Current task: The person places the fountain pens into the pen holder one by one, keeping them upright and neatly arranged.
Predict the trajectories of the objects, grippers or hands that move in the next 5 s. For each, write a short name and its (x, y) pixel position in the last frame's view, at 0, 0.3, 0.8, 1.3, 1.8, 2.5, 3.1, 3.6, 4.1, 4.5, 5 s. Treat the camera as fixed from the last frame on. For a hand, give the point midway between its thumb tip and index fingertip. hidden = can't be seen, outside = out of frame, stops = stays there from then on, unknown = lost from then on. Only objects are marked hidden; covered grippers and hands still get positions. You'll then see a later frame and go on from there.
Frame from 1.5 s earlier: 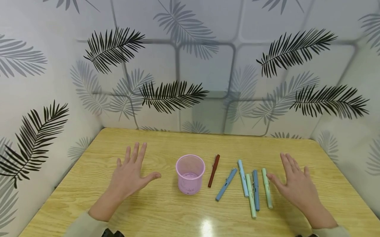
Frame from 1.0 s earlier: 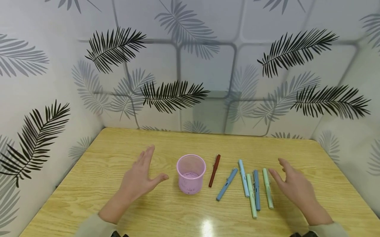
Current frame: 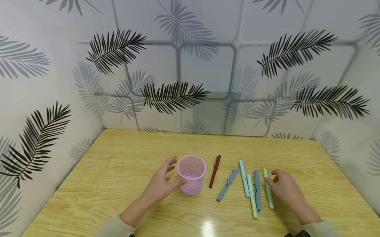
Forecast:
pale green fountain pen: (268, 189) (268, 189) (268, 189) (270, 188) (270, 185) (262, 180) (252, 176) (244, 172) (233, 170) (227, 163) (218, 153)
left hand: (183, 163) (188, 165) (189, 164) stops
right hand: (263, 171) (261, 172) (261, 175) (263, 175) (262, 171) (254, 166) (246, 161) (239, 159) (231, 158) (225, 153) (218, 145)

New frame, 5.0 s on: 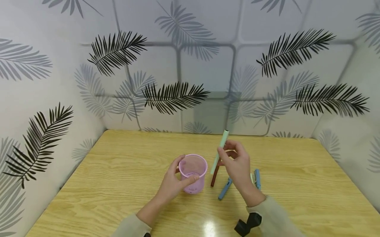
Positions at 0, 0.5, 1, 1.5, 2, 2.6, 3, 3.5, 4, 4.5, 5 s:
pale green fountain pen: (219, 152) (212, 149) (207, 158) (200, 167) (193, 166) stops
right hand: (219, 144) (213, 141) (207, 151) (205, 155) (210, 158) (217, 159) (223, 160) (231, 164) (239, 168) (249, 170) (255, 174)

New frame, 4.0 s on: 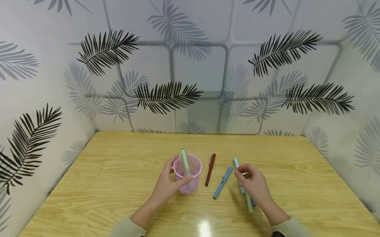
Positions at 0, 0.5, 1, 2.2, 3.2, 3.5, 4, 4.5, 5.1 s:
steel blue fountain pen: (254, 201) (254, 201) (254, 201) (254, 187) (256, 185) (256, 183) (252, 178) (245, 172) (238, 165)
right hand: (233, 166) (243, 168) (248, 172) (247, 171) (249, 169) (248, 166) (247, 161) (242, 157) (236, 153)

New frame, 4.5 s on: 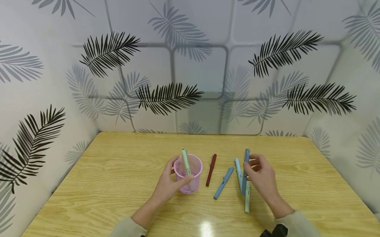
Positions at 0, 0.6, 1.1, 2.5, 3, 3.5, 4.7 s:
steel blue fountain pen: (245, 172) (238, 165) (227, 158) (205, 154) (200, 162) (194, 166) (194, 166)
right hand: (242, 157) (236, 153) (228, 149) (208, 144) (204, 150) (206, 151) (220, 154)

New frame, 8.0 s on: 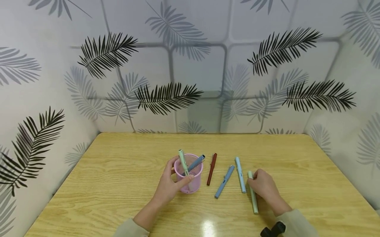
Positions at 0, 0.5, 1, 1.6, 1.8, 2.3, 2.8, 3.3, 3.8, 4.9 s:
pale green fountain pen: (253, 192) (256, 191) (252, 187) (243, 177) (240, 174) (233, 165) (223, 158) (214, 152) (207, 152) (186, 172)
right hand: (248, 175) (250, 172) (245, 169) (237, 159) (235, 156) (230, 150) (222, 144) (216, 141) (211, 141) (208, 157)

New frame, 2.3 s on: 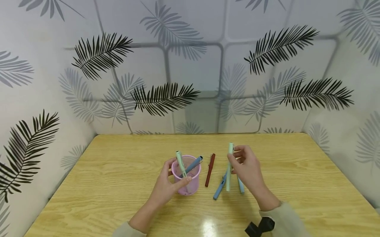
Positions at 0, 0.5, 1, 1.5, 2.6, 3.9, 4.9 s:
pale green fountain pen: (230, 167) (219, 160) (211, 154) (203, 153) (182, 175) stops
right hand: (228, 150) (220, 145) (213, 141) (208, 142) (206, 158) (223, 159) (235, 158)

